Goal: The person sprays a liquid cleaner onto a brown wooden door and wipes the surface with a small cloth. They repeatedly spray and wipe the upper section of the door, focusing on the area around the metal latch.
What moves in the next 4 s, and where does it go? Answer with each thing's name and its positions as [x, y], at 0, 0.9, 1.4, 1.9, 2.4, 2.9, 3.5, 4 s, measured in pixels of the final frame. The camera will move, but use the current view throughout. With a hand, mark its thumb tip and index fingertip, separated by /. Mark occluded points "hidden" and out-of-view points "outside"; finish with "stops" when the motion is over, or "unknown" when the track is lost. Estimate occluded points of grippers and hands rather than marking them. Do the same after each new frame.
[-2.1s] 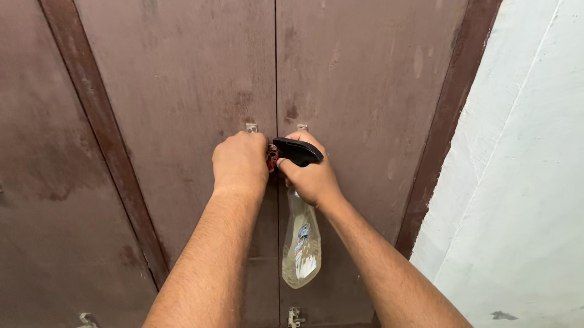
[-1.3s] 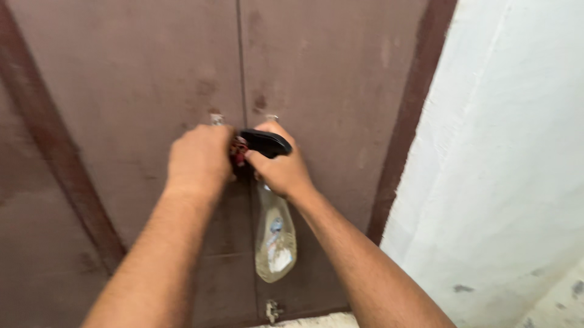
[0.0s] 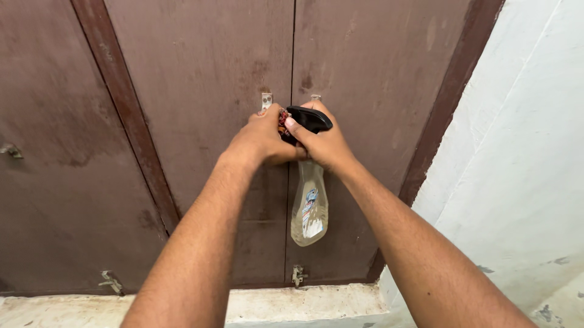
clear spray bottle with black trigger: [310, 185] [348, 206] [330, 249] [357, 222] [406, 148] [411, 111] [412, 116] [412, 107]
small red patterned cloth: [284, 124] [286, 130] [286, 127] [284, 128] [290, 51] [306, 83] [322, 68] outside
left hand: [306, 157]/[282, 119] [274, 147]/[277, 122] [272, 142]/[277, 120] [272, 143]/[276, 118] [278, 65]/[282, 18] [295, 94]/[288, 37] [309, 78]/[311, 16] outside
right hand: [288, 120]/[293, 118] [338, 126]/[335, 130] [322, 182]/[323, 185] [334, 161]/[353, 165] [385, 87]/[396, 98] [409, 28]/[399, 40] [409, 34]/[398, 51] [409, 36]/[398, 54]

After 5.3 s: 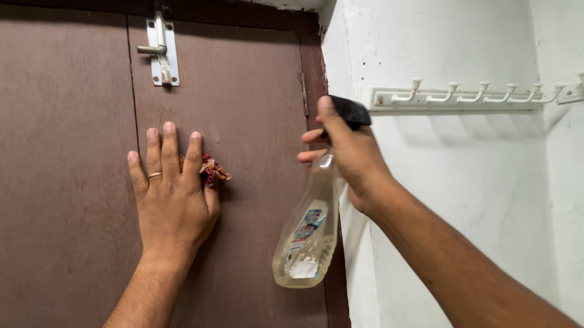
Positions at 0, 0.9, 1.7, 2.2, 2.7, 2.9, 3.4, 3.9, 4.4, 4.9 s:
clear spray bottle with black trigger: [316, 202] [365, 172] [328, 171] [272, 169] [240, 221] [237, 223] [245, 241] [185, 213] [185, 204] [183, 205]
small red patterned cloth: [213, 170] [207, 172] [196, 158] [198, 129] [235, 131] [209, 130] [268, 158] [297, 134] [291, 33] [300, 86]
left hand: [205, 177]/[193, 136] [206, 177]/[189, 160] [183, 173]/[184, 145] [191, 132]/[188, 120] [272, 179]/[233, 108] [259, 163]/[210, 109] [246, 152]/[232, 138] [180, 126]/[177, 115] [179, 122]/[173, 117] [178, 126]/[172, 122]
right hand: [324, 101]/[317, 120] [367, 66]/[374, 93] [328, 54]/[331, 80] [268, 63]/[273, 80] [227, 95]/[232, 119] [224, 125]/[217, 133] [275, 154]/[266, 137] [304, 147]/[303, 124] [307, 52]/[295, 32] [311, 108]/[308, 95]

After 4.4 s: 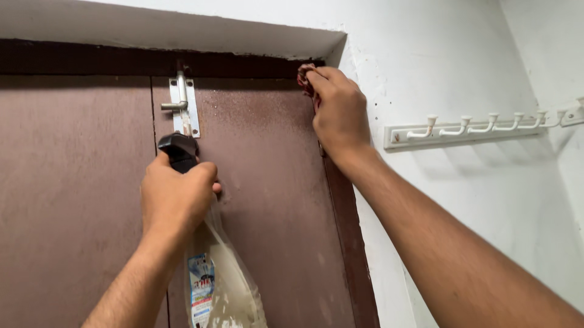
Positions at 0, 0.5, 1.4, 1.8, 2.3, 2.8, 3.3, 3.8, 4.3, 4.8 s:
small red patterned cloth: [307, 78] [316, 125] [309, 113] [286, 109] [289, 82] [270, 110] [265, 138] [248, 125] [232, 92] [216, 106]
right hand: [322, 95]/[310, 77] [328, 145]/[324, 133] [311, 104]/[302, 108] [296, 124]/[290, 112] [290, 85]/[283, 73] [275, 104]/[267, 104] [263, 140]/[262, 134] [259, 121]/[242, 117] [238, 88]/[227, 85] [223, 102]/[211, 95]

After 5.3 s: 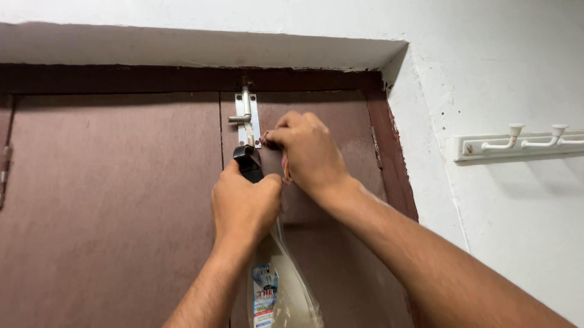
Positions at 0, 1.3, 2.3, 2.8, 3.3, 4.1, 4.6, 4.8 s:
clear spray bottle with black trigger: [273, 257] [212, 259] stops
small red patterned cloth: [272, 142] [263, 142] [212, 113] [223, 160] [240, 191] [238, 193] [232, 190] [237, 206]
left hand: [268, 178]/[255, 174] [212, 176]/[206, 175] [211, 176]/[207, 172] [212, 174]/[211, 171] [211, 177]/[205, 175] [209, 179]/[204, 177] [211, 177]/[206, 175] [208, 181]/[203, 177]
right hand: [280, 142]/[267, 137] [272, 141]/[259, 133] [217, 108]/[199, 104] [215, 139]/[210, 137] [232, 192]/[232, 181] [244, 195]/[225, 180] [231, 192]/[223, 173] [246, 203]/[231, 194]

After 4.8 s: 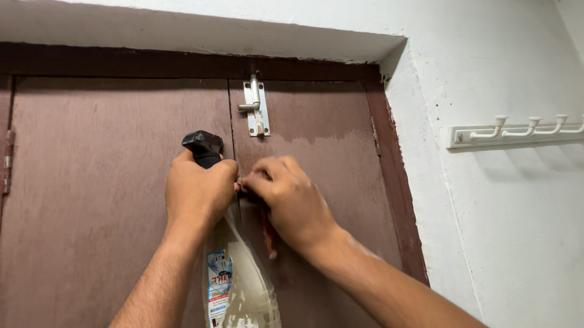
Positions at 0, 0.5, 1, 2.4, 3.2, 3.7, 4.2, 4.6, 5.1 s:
small red patterned cloth: [254, 191] [266, 182] [274, 181] [284, 150] [294, 171] [303, 176] [310, 171] [318, 137] [330, 134]
right hand: [262, 188]/[248, 180] [271, 191]/[258, 184] [277, 186]/[266, 182] [286, 154]/[283, 151] [302, 165]/[286, 154] [320, 176]/[305, 171] [316, 168]/[307, 166] [326, 135]/[318, 131] [339, 132]/[328, 131]

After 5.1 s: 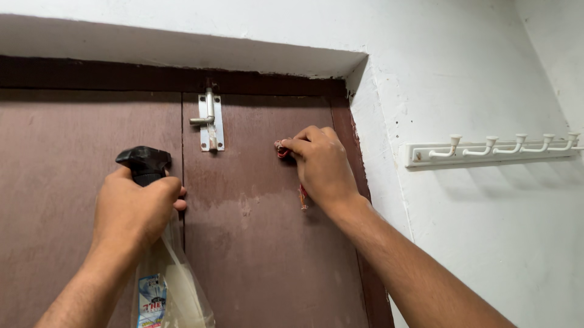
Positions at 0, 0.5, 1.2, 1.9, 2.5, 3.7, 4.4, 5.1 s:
clear spray bottle with black trigger: [163, 266] [162, 267] [181, 269] [188, 268] stops
small red patterned cloth: [285, 150] [298, 158] [308, 150] [315, 154] [318, 170] [337, 146] [340, 171] [346, 182]
left hand: [168, 184]/[164, 183] [168, 187]/[163, 184] [199, 196]/[197, 193] [206, 197]/[200, 188] [205, 201]/[203, 190] [204, 202]/[203, 193] [204, 202]/[200, 188] [204, 200]/[202, 187]
right hand: [294, 148]/[283, 148] [306, 158]/[297, 156] [319, 144]/[310, 142] [327, 153]/[313, 151] [330, 168]/[319, 164] [352, 156]/[337, 147] [354, 183]/[339, 175] [360, 197]/[344, 184]

